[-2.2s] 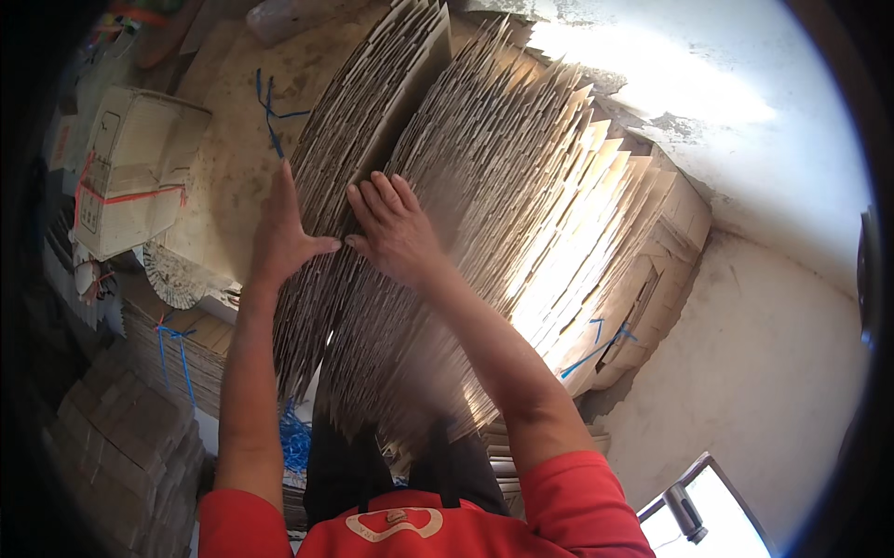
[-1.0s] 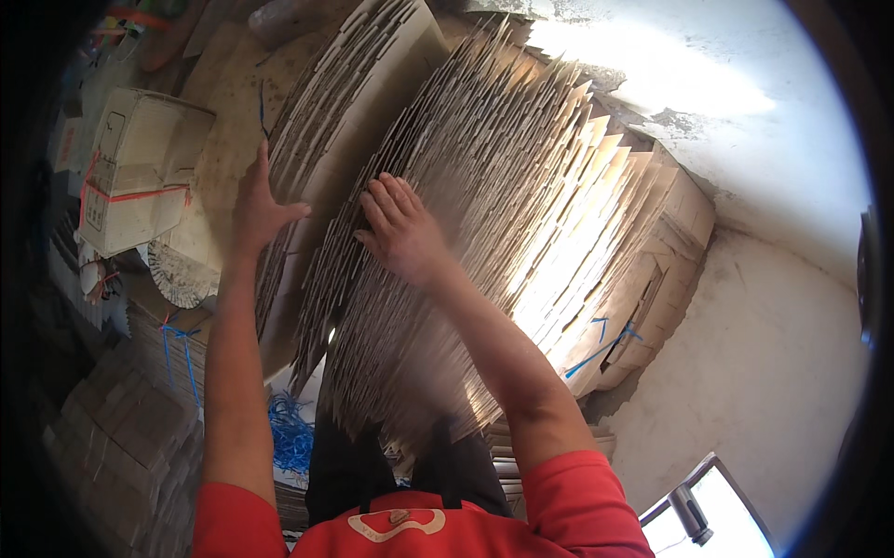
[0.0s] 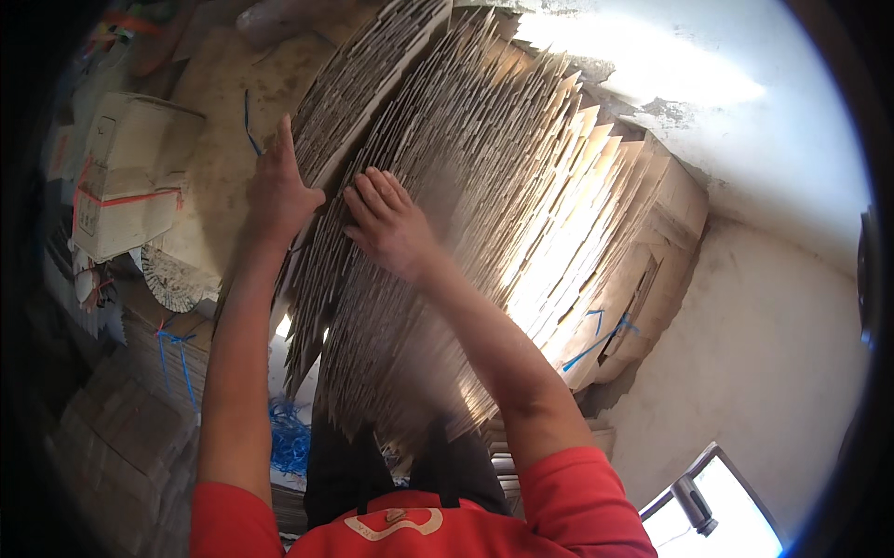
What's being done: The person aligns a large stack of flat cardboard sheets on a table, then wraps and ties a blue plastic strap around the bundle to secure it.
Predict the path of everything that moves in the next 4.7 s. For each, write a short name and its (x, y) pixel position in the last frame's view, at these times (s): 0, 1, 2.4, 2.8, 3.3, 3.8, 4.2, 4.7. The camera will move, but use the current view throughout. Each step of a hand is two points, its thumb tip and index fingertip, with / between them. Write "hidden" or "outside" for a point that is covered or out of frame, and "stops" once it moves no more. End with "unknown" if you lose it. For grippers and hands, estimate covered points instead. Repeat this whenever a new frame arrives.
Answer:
large stack of flat cardboard sheets: (447, 218) (440, 225) (446, 229) (443, 221) (428, 221) (427, 222) (430, 219) (435, 217)
left hand: (311, 184)/(286, 113) (333, 218)/(292, 127) (360, 232)/(317, 140) (368, 229)/(319, 145) (294, 163)/(290, 141) (280, 151)/(262, 129) (288, 163)/(263, 112) (276, 184)/(285, 131)
right hand: (350, 232)/(351, 188) (365, 222)/(363, 176) (375, 231)/(381, 182) (323, 148)/(335, 98) (328, 155)/(339, 103) (331, 157)/(344, 105) stops

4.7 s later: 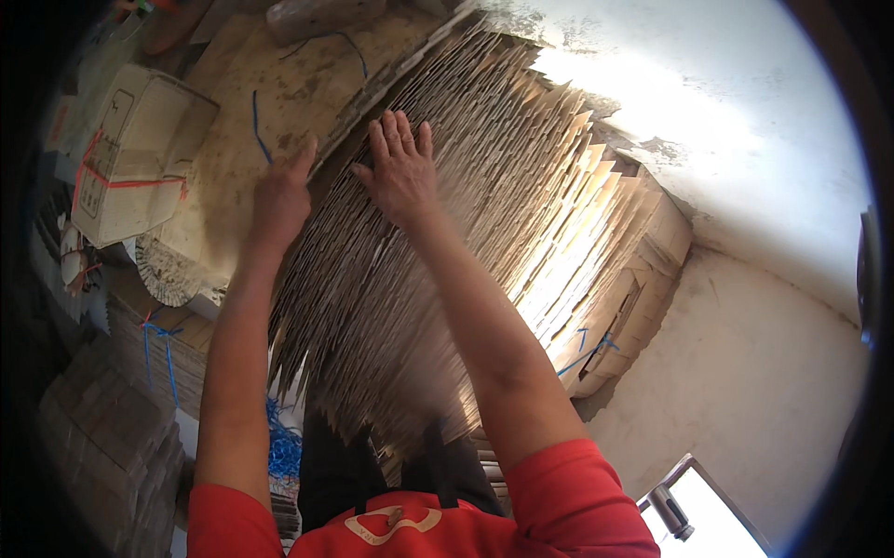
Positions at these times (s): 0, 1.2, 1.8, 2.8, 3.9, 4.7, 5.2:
left hand: (296, 186)/(313, 135) (362, 245)/(323, 154) (343, 230)/(312, 145) (339, 225)/(304, 135) (335, 208)/(306, 134) (325, 191)/(301, 133) (325, 190)/(298, 131)
right hand: (354, 167)/(376, 120) (360, 211)/(371, 163) (384, 241)/(378, 208) (369, 202)/(392, 170) (389, 196)/(432, 148) (380, 201)/(420, 152) (383, 203)/(398, 173)

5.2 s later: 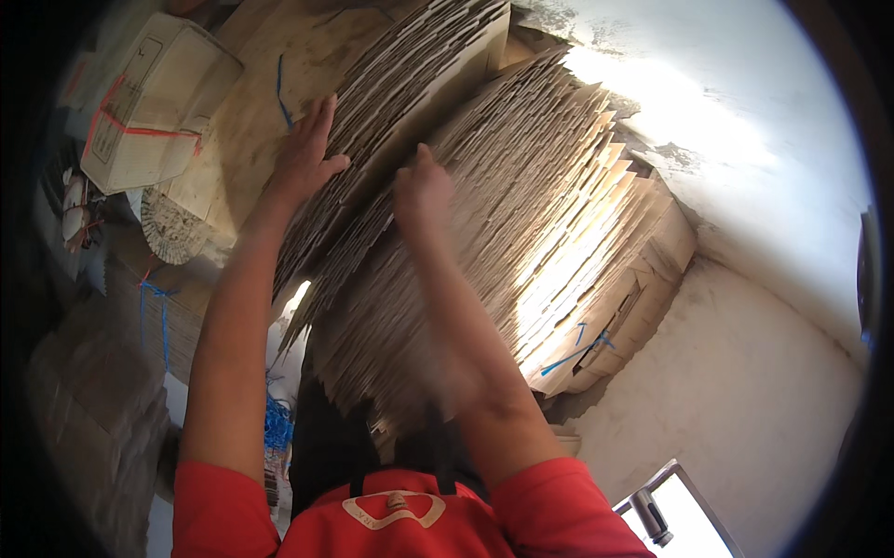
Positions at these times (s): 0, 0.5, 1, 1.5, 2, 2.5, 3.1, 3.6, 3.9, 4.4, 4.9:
left hand: (350, 155)/(329, 93) (356, 171)/(338, 95) (343, 166)/(333, 94) (379, 184)/(343, 102) (365, 181)/(342, 102) (363, 180)/(343, 99) (374, 188)/(353, 100) (362, 180)/(347, 96) stops
right hand: (406, 174)/(424, 146) (391, 165)/(421, 138) (392, 157)/(416, 119) (388, 145)/(438, 108) (402, 166)/(421, 125) (429, 200)/(430, 173) (413, 190)/(410, 141) (436, 220)/(451, 186) (450, 222)/(467, 196) (459, 226)/(457, 184) (463, 213)/(462, 164)

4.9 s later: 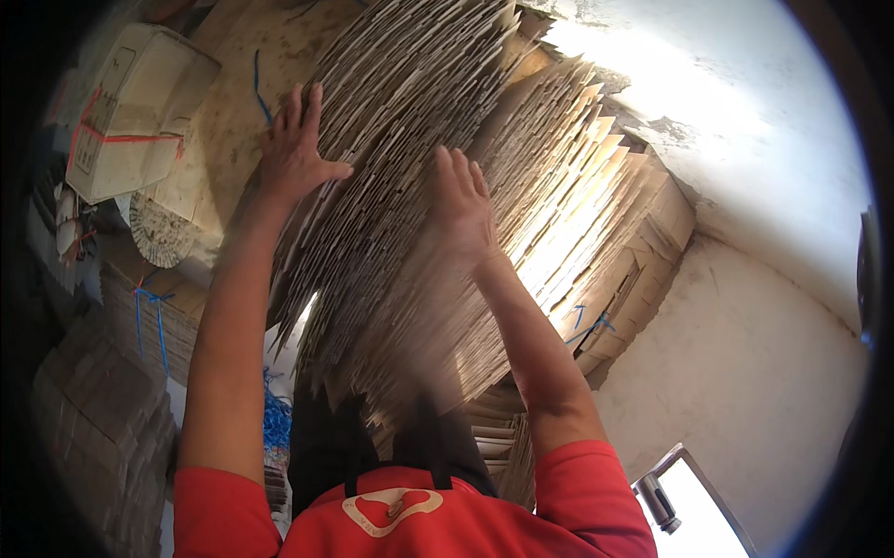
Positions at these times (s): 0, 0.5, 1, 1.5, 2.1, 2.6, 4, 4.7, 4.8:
large stack of flat cardboard sheets: (453, 204) (451, 202) (450, 200) (448, 198) (453, 197) (451, 199) (432, 211) (454, 194) (457, 192)
left hand: (341, 167)/(316, 84) (339, 166)/(313, 84) (336, 165)/(313, 82) (339, 162)/(313, 81) (336, 166)/(314, 83) (335, 165)/(311, 82) (364, 179)/(328, 91) (347, 181)/(337, 100) (347, 179)/(339, 100)
right hand: (444, 197)/(438, 145) (451, 219)/(451, 204) (423, 221)/(391, 188) (388, 209)/(351, 176) (393, 210)/(367, 183) (413, 213)/(391, 186) (398, 200)/(385, 187) (390, 183)/(386, 166) (390, 177)/(386, 160)

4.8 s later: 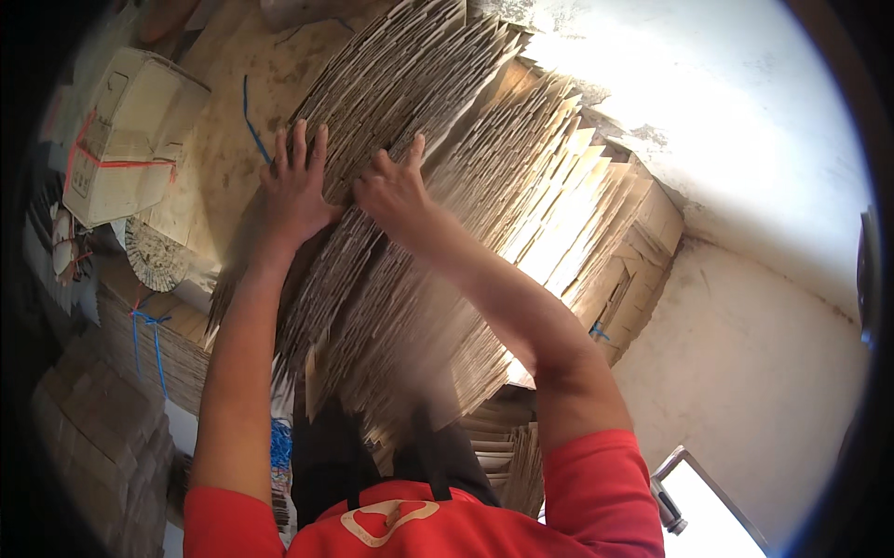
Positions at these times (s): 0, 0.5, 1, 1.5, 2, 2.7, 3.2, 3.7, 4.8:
large stack of flat cardboard sheets: (440, 212) (440, 214) (435, 215) (444, 216) (443, 219) (431, 230) (435, 217) (429, 219) (410, 240)
left hand: (333, 204)/(321, 127) (341, 209)/(321, 128) stops
right hand: (374, 200)/(369, 183) (381, 194)/(376, 178) (395, 205)/(395, 149) (379, 202)/(397, 151) (415, 235)/(430, 215) (403, 260)/(446, 211) (397, 244)/(440, 195) (402, 222)/(446, 173) (406, 193)/(457, 161)

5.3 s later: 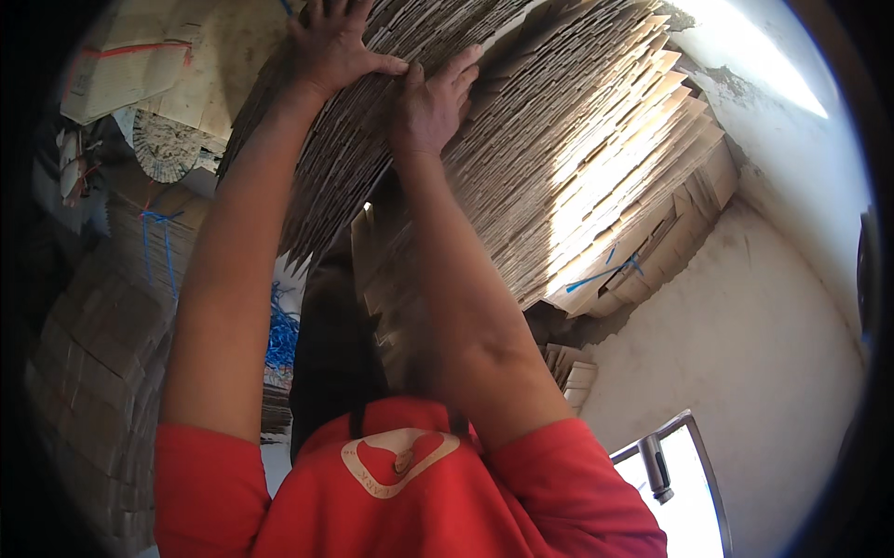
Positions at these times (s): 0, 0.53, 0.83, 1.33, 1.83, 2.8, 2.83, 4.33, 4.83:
large stack of flat cardboard sheets: (468, 126) (510, 97) (510, 100) (513, 99) (512, 103) (514, 108) (514, 108) (499, 102) (502, 104)
right hand: (413, 72)/(481, 53) (430, 95)/(478, 66) (427, 117)/(466, 82) (499, 107)/(534, 87) (518, 128)/(537, 100) (550, 132)/(572, 109) (546, 134)/(566, 111) (498, 119)/(529, 99) (483, 104)/(543, 106)

